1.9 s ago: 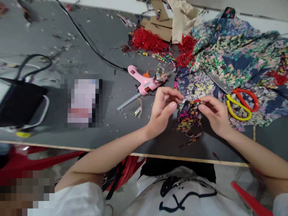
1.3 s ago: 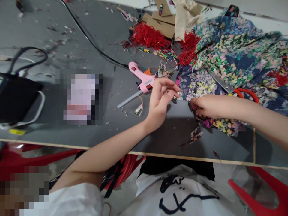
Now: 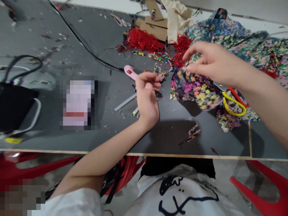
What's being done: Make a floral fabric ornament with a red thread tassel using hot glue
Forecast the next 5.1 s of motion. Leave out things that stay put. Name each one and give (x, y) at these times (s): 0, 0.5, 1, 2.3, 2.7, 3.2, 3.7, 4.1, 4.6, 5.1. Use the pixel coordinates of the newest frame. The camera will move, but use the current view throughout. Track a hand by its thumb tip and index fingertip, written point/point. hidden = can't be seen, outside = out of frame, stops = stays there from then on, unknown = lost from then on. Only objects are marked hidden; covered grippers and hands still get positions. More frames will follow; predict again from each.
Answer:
small floral fabric piece with red thread tassel: (197, 89) (186, 107) (185, 107) (184, 107) (184, 115) (185, 117) (186, 117) (184, 118) (184, 120) (183, 121)
left hand: (151, 83)/(156, 78) (187, 109)/(184, 104) (187, 110)/(184, 108) (182, 109)/(184, 104) (183, 111)/(185, 103) (182, 111)/(186, 108) (185, 118)/(184, 111) (187, 118)/(186, 115) (185, 117)/(186, 116) (187, 116)/(184, 114)
right hand: (185, 73)/(182, 67) (193, 108)/(186, 105) (191, 111)/(181, 105) (188, 109)/(185, 109) (190, 106)/(185, 107) (188, 107)/(186, 108) (189, 115)/(187, 113) (187, 114)/(188, 117) (187, 113)/(188, 115) (187, 111)/(188, 114)

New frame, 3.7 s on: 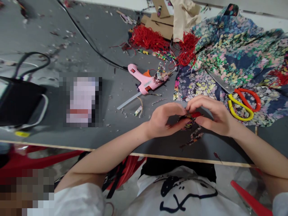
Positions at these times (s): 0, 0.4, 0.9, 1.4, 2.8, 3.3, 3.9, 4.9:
small floral fabric piece with red thread tassel: (189, 121) (187, 122) (187, 124) (186, 125) (189, 118) (190, 114) (190, 114) (189, 107)
left hand: (188, 121)/(188, 115) (190, 122)/(190, 119) (189, 121)/(190, 120) (190, 119)/(187, 118) (187, 121)/(188, 114) (188, 118)/(189, 117) (189, 117)/(192, 116) (174, 100)/(179, 105)
right hand: (193, 119)/(190, 116) (191, 118)/(192, 121) (191, 117)/(191, 119) (191, 114)/(192, 117) (196, 119)/(194, 121) (195, 120)/(192, 119) (192, 118)/(190, 117) (198, 111)/(194, 112)

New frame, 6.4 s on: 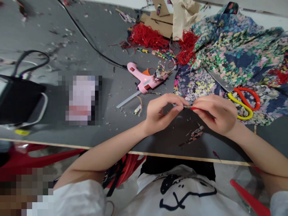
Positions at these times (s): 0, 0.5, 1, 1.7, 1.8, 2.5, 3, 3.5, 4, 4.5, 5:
small floral fabric piece with red thread tassel: (187, 107) (189, 104) (174, 93) (181, 100) (182, 100) (183, 101) (183, 101) (184, 101) (181, 106) (189, 109) (195, 103)
left hand: (181, 109)/(183, 109) (181, 98)/(173, 107) (173, 94)/(174, 91) (179, 100)/(179, 103) (180, 100)/(179, 105) (182, 102)/(178, 106) (182, 102)/(179, 105) (182, 101)/(180, 104) (183, 106)/(183, 106) (184, 116)/(187, 100) (183, 109)/(187, 108)
right hand: (196, 110)/(191, 110) (199, 105)/(195, 106) (205, 97)/(199, 92) (201, 117)/(195, 117) (198, 118)/(196, 118) (207, 110)/(208, 112) (188, 120)/(187, 122) (201, 101)/(199, 103) (195, 111)/(197, 112) (192, 110)/(192, 111) (200, 104)/(198, 104)

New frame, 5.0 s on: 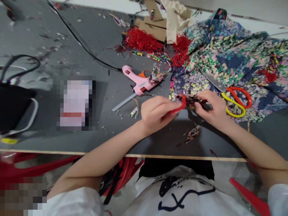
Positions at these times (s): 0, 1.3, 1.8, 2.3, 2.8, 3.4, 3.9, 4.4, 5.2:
small floral fabric piece with red thread tassel: (190, 103) (186, 109) (186, 109) (188, 109) (188, 113) stops
right hand: (196, 104)/(193, 104) (192, 108)/(190, 113) (191, 108)/(189, 114) (192, 110)/(184, 110) (192, 112)/(182, 110) (192, 114)/(190, 113) (193, 112)/(195, 118) (186, 119)/(182, 101) (186, 113)/(188, 107)

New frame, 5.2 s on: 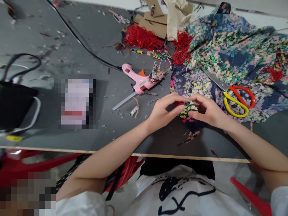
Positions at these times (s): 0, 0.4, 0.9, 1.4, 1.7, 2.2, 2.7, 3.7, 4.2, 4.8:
small floral fabric piece with red thread tassel: (189, 113) (193, 116) (191, 107) (186, 109) (186, 110) (187, 110) (188, 108) (188, 111) (188, 108) (189, 111)
left hand: (186, 108)/(190, 102) (189, 106)/(181, 111) (174, 98)/(177, 91) (186, 106)/(185, 103) (185, 107)/(184, 103) (183, 109)/(185, 105) (183, 106)/(184, 106) (183, 109)/(185, 109) (184, 109)/(184, 109) (186, 112)/(187, 110)
right hand: (187, 113)/(189, 107) (189, 110)/(194, 109) (196, 103)/(197, 95) (193, 105)/(192, 96) (190, 109)/(189, 105) (190, 112)/(187, 109) (190, 109)/(191, 107) (186, 112)/(183, 112) (188, 109)/(183, 108) (189, 112)/(180, 110)

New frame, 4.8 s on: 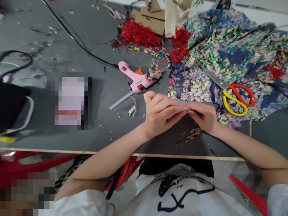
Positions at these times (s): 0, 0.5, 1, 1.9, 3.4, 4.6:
small floral fabric piece with red thread tassel: (187, 110) (188, 108) (189, 123) (187, 126) (186, 119) (191, 119)
left hand: (185, 111)/(186, 109) (186, 109)/(185, 106) (189, 108)/(186, 112) (188, 110)/(183, 117) (189, 105)/(183, 113) (130, 81)/(146, 72)
right hand: (187, 111)/(179, 109) (188, 110)/(181, 108) (188, 111)/(189, 109) (186, 113)/(187, 112) (186, 109)/(189, 115) (188, 103)/(189, 104)

